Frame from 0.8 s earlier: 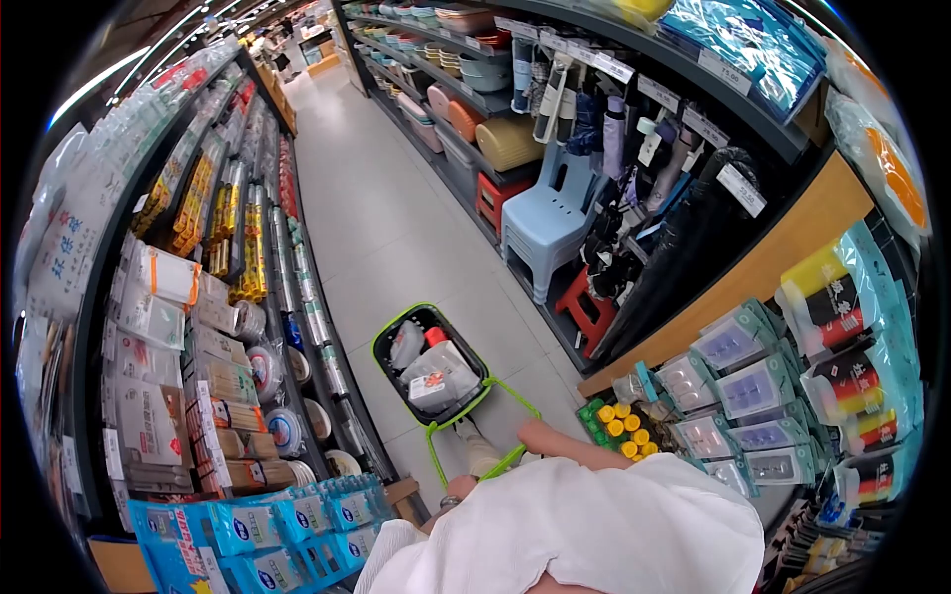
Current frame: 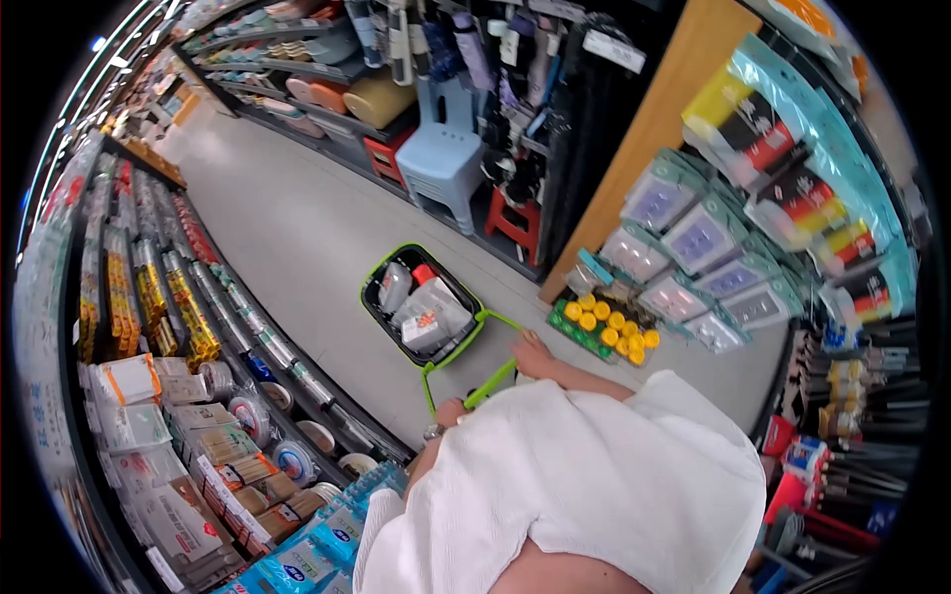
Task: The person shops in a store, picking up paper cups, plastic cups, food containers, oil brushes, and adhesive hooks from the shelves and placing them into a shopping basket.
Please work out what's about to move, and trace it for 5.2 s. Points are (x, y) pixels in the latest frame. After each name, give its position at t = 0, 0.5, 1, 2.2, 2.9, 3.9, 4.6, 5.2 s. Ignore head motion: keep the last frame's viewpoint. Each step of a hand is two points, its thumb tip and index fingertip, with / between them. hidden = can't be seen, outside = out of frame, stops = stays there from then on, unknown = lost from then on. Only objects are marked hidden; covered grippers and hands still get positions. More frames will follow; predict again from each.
green and black wheeled shopping basket: (422, 307) (428, 324) (429, 324) (432, 322) (434, 330) (414, 302) stops
pack of pink flamingo adhesive hooks: (673, 298) (673, 298) (673, 298) (673, 298) (673, 298) (673, 298) (672, 318) (685, 331)
left hand: (473, 408)/(460, 408) (459, 429)/(454, 427) (469, 412)/(455, 419) (487, 402)/(479, 403) (478, 417)/(470, 418) (616, 316)/(613, 304) (662, 311)/(657, 305) (667, 320)/(668, 322)
right hand: (520, 361)/(517, 351) (514, 386)/(512, 371) (523, 379)/(528, 361) (591, 336)/(591, 335) (589, 337)/(590, 336) (670, 333)/(686, 325) (684, 328)/(681, 328) (692, 347)/(682, 347)

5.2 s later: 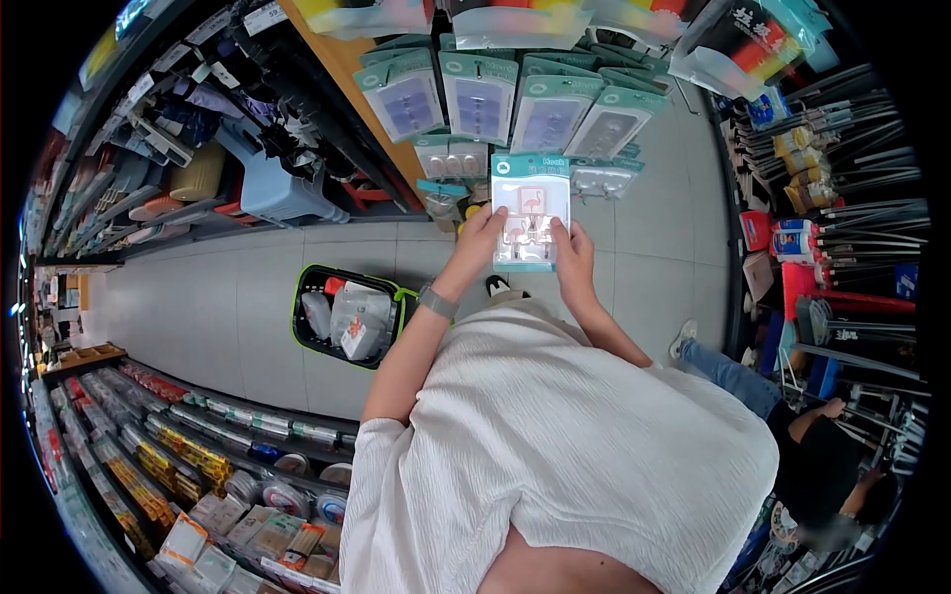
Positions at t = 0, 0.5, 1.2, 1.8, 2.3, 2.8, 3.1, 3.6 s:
green and black wheeled shopping basket: (348, 316) (348, 316) (348, 316) (348, 316) (348, 316) (348, 316) (348, 316) (255, 354)
pack of pink flamingo adhesive hooks: (530, 212) (414, 253) (300, 336) (349, 339) (321, 357) (249, 366) stops
left hand: (505, 212)/(514, 210) (428, 285)/(417, 264) (335, 352)/(320, 340) (369, 346)/(376, 343) (372, 360)/(375, 353) (335, 357)/(344, 361) (369, 379)/(372, 381) (393, 404)/(390, 408)
right hand: (556, 222)/(547, 226) (452, 268)/(449, 252) (358, 303)/(365, 310) (378, 309)/(386, 317) (376, 320)/(381, 325) (340, 328)/(347, 328) (379, 334)/(388, 330) (415, 342)/(419, 329)

